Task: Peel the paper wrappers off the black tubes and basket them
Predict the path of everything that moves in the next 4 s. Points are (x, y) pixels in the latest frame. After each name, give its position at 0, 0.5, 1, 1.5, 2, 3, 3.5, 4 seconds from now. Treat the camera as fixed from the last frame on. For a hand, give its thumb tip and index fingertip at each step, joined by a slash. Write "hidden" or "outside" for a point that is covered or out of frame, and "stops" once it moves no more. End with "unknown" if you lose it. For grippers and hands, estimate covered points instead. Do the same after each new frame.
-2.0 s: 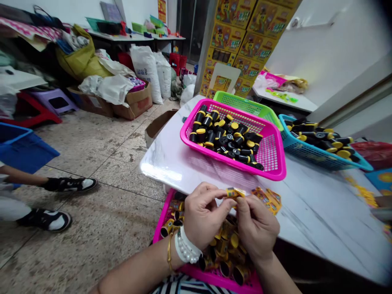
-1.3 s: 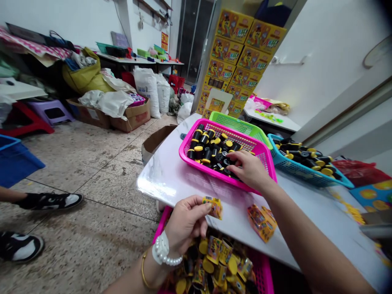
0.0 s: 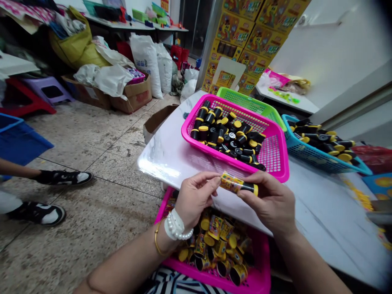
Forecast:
yellow printed wrapper sleeve: (231, 183) (224, 193) (223, 218) (217, 232) (213, 238) (214, 254) (204, 245) hidden
black tube with yellow cap: (246, 188) (232, 197) (230, 221) (221, 234) (217, 239) (217, 256) (206, 253) hidden
left hand: (225, 178)/(224, 177) (236, 205)/(232, 198) (236, 226)/(237, 217) (230, 237)/(229, 231) (222, 242)/(222, 239) (218, 239)/(213, 253) (210, 244)/(210, 255) (188, 203)/(182, 197)
right hand: (236, 191)/(241, 183) (243, 205)/(236, 188) (240, 234)/(240, 214) (226, 245)/(228, 229) (223, 248)/(222, 232) (220, 266)/(219, 244) (212, 270)/(206, 264) (275, 179)/(271, 178)

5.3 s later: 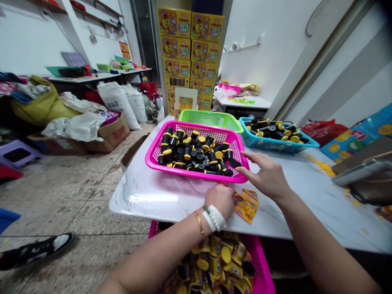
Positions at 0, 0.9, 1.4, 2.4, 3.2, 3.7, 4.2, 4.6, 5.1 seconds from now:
yellow printed wrapper sleeve: hidden (211, 210) (206, 231) (192, 232) (188, 208) (191, 211) (194, 220) (191, 225) (194, 221)
black tube with yellow cap: hidden hidden hidden hidden (218, 180) (206, 211) (207, 221) (205, 228) (201, 224)
left hand: (233, 195)/(232, 199) (209, 206)/(207, 202) (195, 233)/(200, 235) (191, 226)/(190, 231) (185, 205)/(184, 210) (189, 207)/(189, 211) (188, 212)/(189, 221) (190, 227)/(186, 211) (205, 225)/(208, 217)
right hand: (241, 166)/(243, 156) (215, 204)/(217, 215) (210, 221)/(213, 239) (224, 174)/(225, 176) (217, 185)/(213, 173) (207, 214)/(194, 201) (209, 225)/(200, 215) (202, 233)/(200, 218) (204, 233)/(198, 218)

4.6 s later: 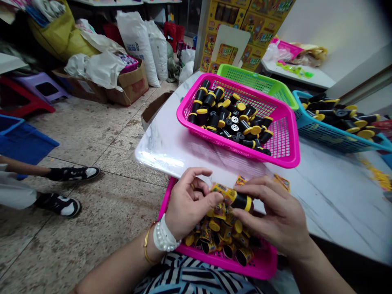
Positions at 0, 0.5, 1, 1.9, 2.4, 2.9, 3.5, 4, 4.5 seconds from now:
yellow printed wrapper sleeve: (224, 194) (225, 191) (230, 196) (237, 198) (230, 200) (230, 212) (233, 205) hidden hidden
black tube with yellow cap: (240, 201) (234, 196) (236, 199) (239, 199) (234, 204) (232, 215) (236, 209) hidden hidden
left hand: (224, 196)/(217, 178) (243, 199)/(238, 190) (236, 204)/(230, 192) (237, 207)/(237, 192) (240, 201)/(232, 199) (234, 197)/(224, 208) (230, 200)/(227, 202) (232, 189)/(227, 188) (231, 189)/(229, 187)
right hand: (234, 204)/(236, 190) (235, 205)/(235, 189) (246, 212)/(247, 197) (243, 200)/(240, 197) (236, 217)/(241, 198) (238, 220)/(237, 205) (240, 224)/(236, 206) (245, 184)/(244, 187) (244, 189)/(242, 192)

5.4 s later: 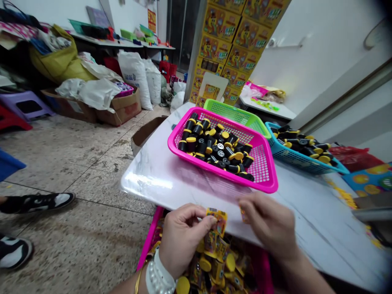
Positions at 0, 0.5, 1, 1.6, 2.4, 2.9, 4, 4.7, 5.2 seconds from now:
yellow printed wrapper sleeve: (216, 220) (215, 202) (222, 208) (215, 233) (219, 252) (215, 273) (225, 270) hidden hidden
black tube with yellow cap: hidden (247, 152) (240, 207) (230, 239) (224, 253) (219, 275) (226, 275) hidden hidden
left hand: (215, 217)/(211, 226) (214, 201)/(210, 206) (220, 205)/(213, 208) (231, 248)/(226, 230) (221, 264)/(228, 248) (224, 290)/(225, 272) (225, 263)/(222, 264) (208, 234)/(206, 244) (218, 154)/(212, 158)
right hand: (241, 199)/(237, 200) (247, 158)/(247, 151) (241, 211)/(236, 198) (235, 250)/(232, 233) (228, 269)/(230, 249) (225, 292)/(226, 270) (228, 286)/(228, 260) (238, 272)/(225, 256) (252, 170)/(250, 171)

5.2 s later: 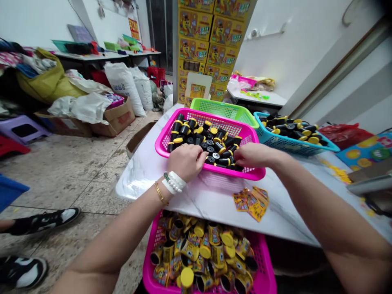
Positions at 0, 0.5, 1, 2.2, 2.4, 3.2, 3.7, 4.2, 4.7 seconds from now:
yellow printed wrapper sleeve: hidden hidden (238, 197) (217, 213) (213, 215) (211, 209) (198, 207) (198, 190) (208, 193)
black tube with yellow cap: hidden hidden hidden hidden hidden hidden hidden (225, 152) (225, 191)
left hand: (204, 151)/(200, 155) (243, 201)/(236, 198) (233, 198)/(232, 192) (218, 214)/(213, 211) (210, 213)/(208, 218) (208, 217)/(209, 215) (200, 205)/(201, 214) (196, 190)/(198, 191) (207, 191)/(207, 195)
right hand: (241, 161)/(239, 162) (239, 166)/(236, 162) (266, 202)/(265, 205) (220, 207)/(227, 228) (214, 209)/(215, 219) (215, 214)/(213, 222) (223, 169)/(224, 172) (229, 154)/(223, 149) (229, 195)/(225, 183)

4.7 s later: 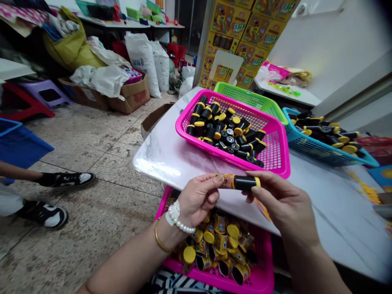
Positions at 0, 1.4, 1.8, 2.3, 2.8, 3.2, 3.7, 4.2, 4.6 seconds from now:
yellow printed wrapper sleeve: (227, 181) (232, 204) (230, 209) (230, 241) (236, 234) (225, 233) hidden hidden hidden
black tube with yellow cap: (246, 183) (236, 206) (234, 210) (235, 246) (238, 240) (227, 238) hidden hidden hidden
yellow printed wrapper sleeve: hidden hidden hidden hidden hidden hidden hidden (268, 204) (231, 208)
left hand: (228, 179)/(225, 183) (243, 215)/(244, 203) (237, 216)/(238, 208) (231, 212)/(230, 229) (237, 228)/(232, 236) (234, 224)/(224, 237) (230, 215)/(221, 228) (219, 218)/(211, 213) (228, 208)/(225, 216)
right hand: (251, 187)/(247, 175) (242, 217)/(246, 204) (237, 222)/(241, 210) (241, 256)/(237, 235) (243, 249)/(243, 238) (237, 241)/(234, 239) (256, 221)/(256, 208) (272, 210)/(274, 199) (240, 226)/(247, 201)

